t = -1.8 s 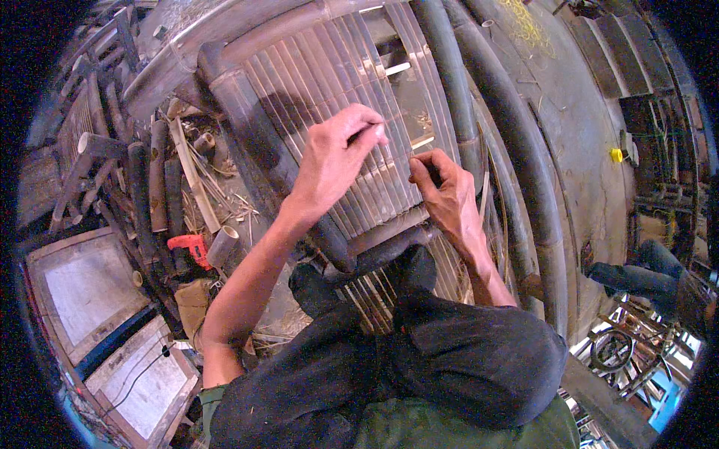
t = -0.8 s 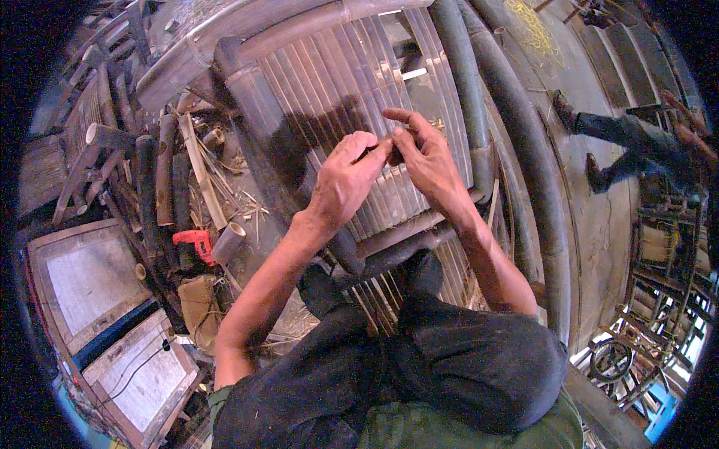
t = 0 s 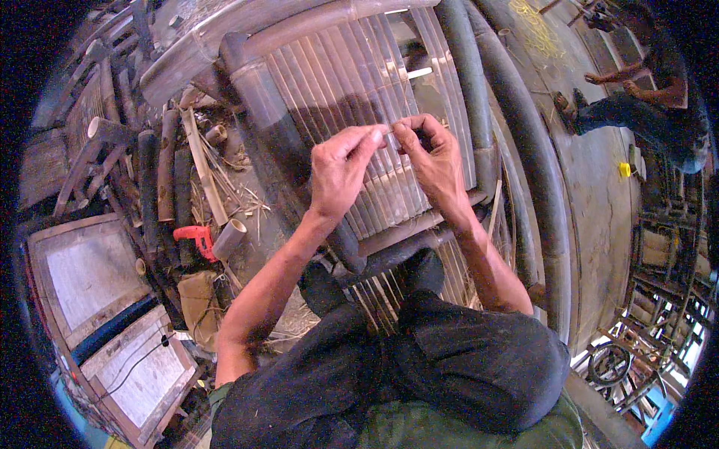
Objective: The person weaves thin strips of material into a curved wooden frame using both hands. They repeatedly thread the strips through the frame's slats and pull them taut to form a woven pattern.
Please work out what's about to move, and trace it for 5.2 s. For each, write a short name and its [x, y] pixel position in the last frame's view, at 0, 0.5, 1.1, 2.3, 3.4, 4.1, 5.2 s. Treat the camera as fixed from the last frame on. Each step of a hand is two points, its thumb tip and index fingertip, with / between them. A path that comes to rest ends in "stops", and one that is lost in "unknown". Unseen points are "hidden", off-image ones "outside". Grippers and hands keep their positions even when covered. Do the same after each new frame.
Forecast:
thin brown rattan strip: [389, 130] [375, 139] [383, 140] [380, 146] [485, 258] [445, 244] [293, 286]
left hand: [379, 137]/[382, 131] [367, 148]/[368, 141] [379, 150]/[374, 146] [372, 147]/[366, 144] [188, 234]/[190, 231] [389, 179]/[377, 134] [95, 214]/[103, 207]
right hand: [396, 131]/[394, 130] [390, 159]/[380, 142] [392, 149]/[391, 137] [388, 147]/[380, 149] [508, 244]/[504, 244] [413, 157]/[406, 170] [407, 265]/[409, 267]

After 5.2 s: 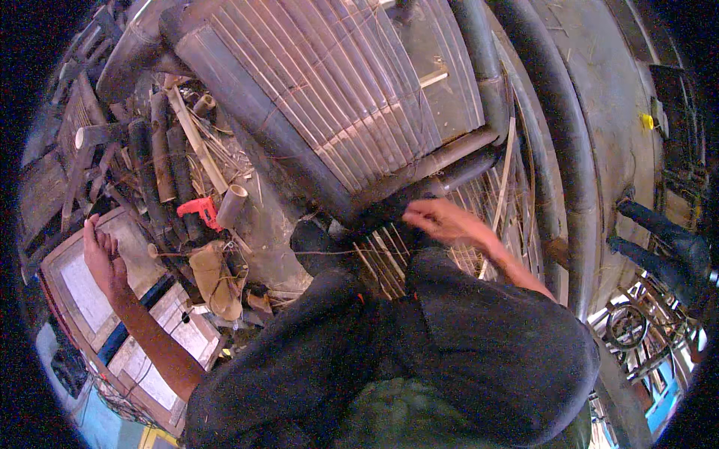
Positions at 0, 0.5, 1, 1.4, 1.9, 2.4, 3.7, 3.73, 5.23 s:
thin brown rattan strip: [281, 253] [322, 238] [341, 222] [321, 196] [318, 155] [313, 159] [313, 166] [311, 165] [352, 144]
left hand: [88, 222]/[95, 213] [117, 265]/[123, 259] [134, 239]/[140, 234] [148, 170]/[159, 168] [153, 228]/[152, 224] [314, 174]/[321, 159] [282, 175]/[288, 186] [294, 177]/[299, 188] [320, 161]/[325, 175]
right hand: [409, 217]/[413, 219] [393, 207]/[403, 215] [438, 186]/[441, 202] [495, 169]/[490, 178] [394, 106]/[403, 115] [319, 166]/[332, 162] [342, 171]/[344, 162] [337, 169]/[338, 158] [406, 128]/[412, 137]

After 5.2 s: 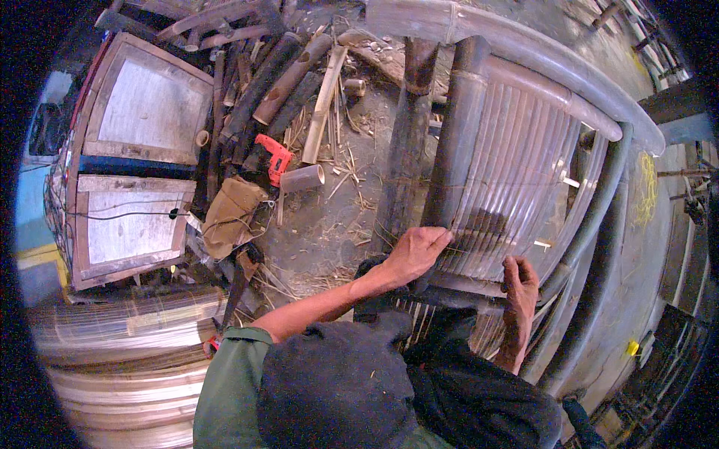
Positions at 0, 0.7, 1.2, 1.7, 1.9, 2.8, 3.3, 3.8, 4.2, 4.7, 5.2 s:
thin brown rattan strip: [472, 241] [478, 255] [480, 260] [477, 261] [477, 260] [471, 258] [426, 254] [441, 240] [468, 236] [477, 239] [474, 250]
left hand: [449, 235]/[437, 243] [475, 252]/[469, 260] [473, 261]/[468, 267] [473, 268]/[470, 268] [471, 268]/[464, 269] [461, 266]/[461, 258] [424, 124]/[407, 100] [413, 122]/[397, 98] [453, 226]/[452, 218] [475, 236]/[473, 235] [466, 256]/[463, 254]
right hand: [508, 259]/[504, 266] [484, 258]/[481, 262] [493, 253]/[489, 258] [483, 258]/[479, 261] [482, 258]/[479, 258] [481, 258]/[478, 258] [489, 256]/[487, 257] [487, 256]/[484, 257] [478, 251]/[474, 250] [473, 258]/[475, 246] [482, 254]/[485, 242]

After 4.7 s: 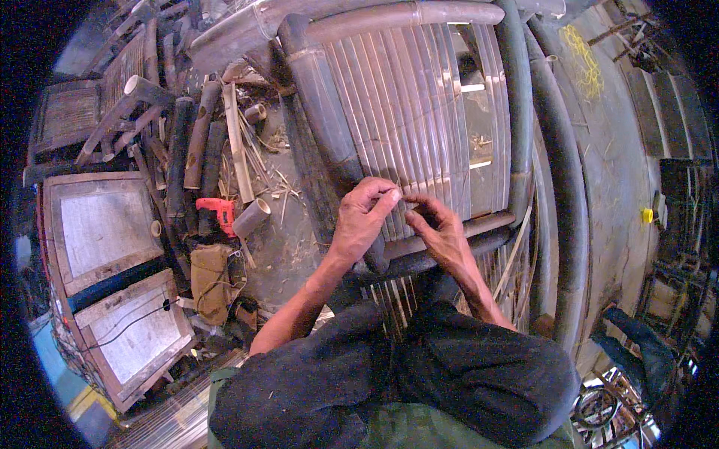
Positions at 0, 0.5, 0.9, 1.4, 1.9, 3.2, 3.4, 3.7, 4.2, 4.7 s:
thin brown rattan strip: [402, 196] [407, 208] [408, 213] [403, 214] [411, 218] [470, 219] [460, 218] [440, 210] [428, 205] [423, 197]
left hand: [396, 196]/[397, 195] [402, 218]/[400, 217] [403, 222]/[400, 221] [395, 222]/[394, 222] [389, 225]/[391, 228] [470, 221]/[470, 210] [449, 222]/[446, 218] [431, 218]/[432, 213] [420, 225]/[431, 211] [414, 196]/[408, 205]
right hand: [409, 216]/[408, 203] [415, 208]/[414, 195] [415, 207]/[414, 206] [416, 204]/[421, 206] [456, 185]/[464, 181] [475, 228]/[479, 224] [484, 181]/[478, 180] [446, 191]/[434, 189] [435, 195]/[427, 189] [437, 204]/[437, 194]

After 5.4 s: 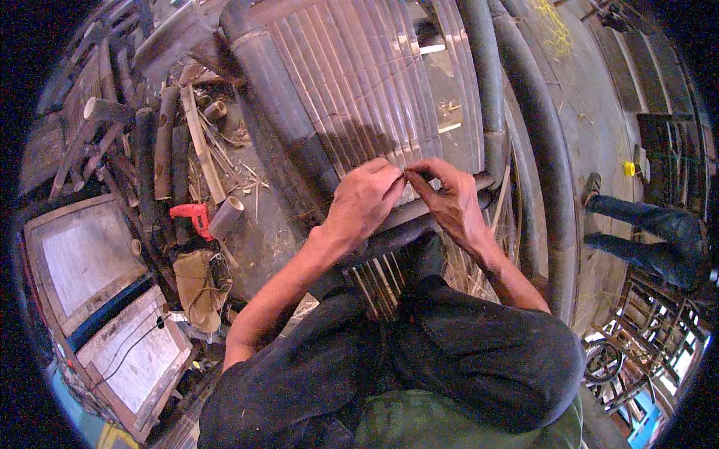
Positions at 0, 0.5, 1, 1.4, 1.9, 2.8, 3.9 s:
thin brown rattan strip: [404, 173] [404, 172] [401, 178] [398, 184] [395, 188] [387, 205] [384, 203]
left hand: [398, 184]/[399, 176] [398, 185]/[397, 175] [393, 178]/[383, 181] [392, 187]/[393, 195] [395, 197]/[393, 195] [385, 222]/[371, 216] [384, 210]/[380, 218]
right hand: [413, 180]/[412, 165] [416, 180]/[413, 166] [410, 183]/[406, 180] [403, 186]/[399, 185] [401, 186]/[396, 187] [398, 210]/[397, 202] [392, 205]/[388, 199]

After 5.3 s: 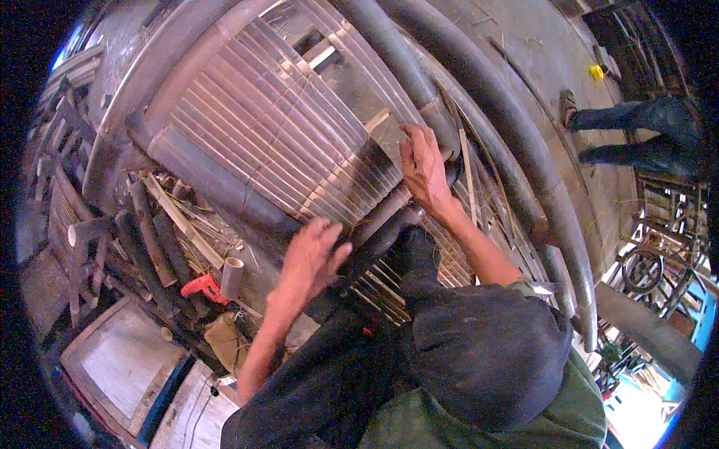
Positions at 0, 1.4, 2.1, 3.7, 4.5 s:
thin brown rattan strip: [376, 213] [468, 237] [374, 171] [477, 212] [410, 176]
left hand: [347, 245]/[338, 223] [367, 128]/[365, 112] [367, 111]/[362, 109] [412, 207]/[406, 198] [415, 217]/[399, 225]
right hand: [405, 144]/[403, 130] [470, 189]/[455, 173] [378, 122]/[365, 136] [592, 238]/[594, 250] [411, 124]/[382, 144]

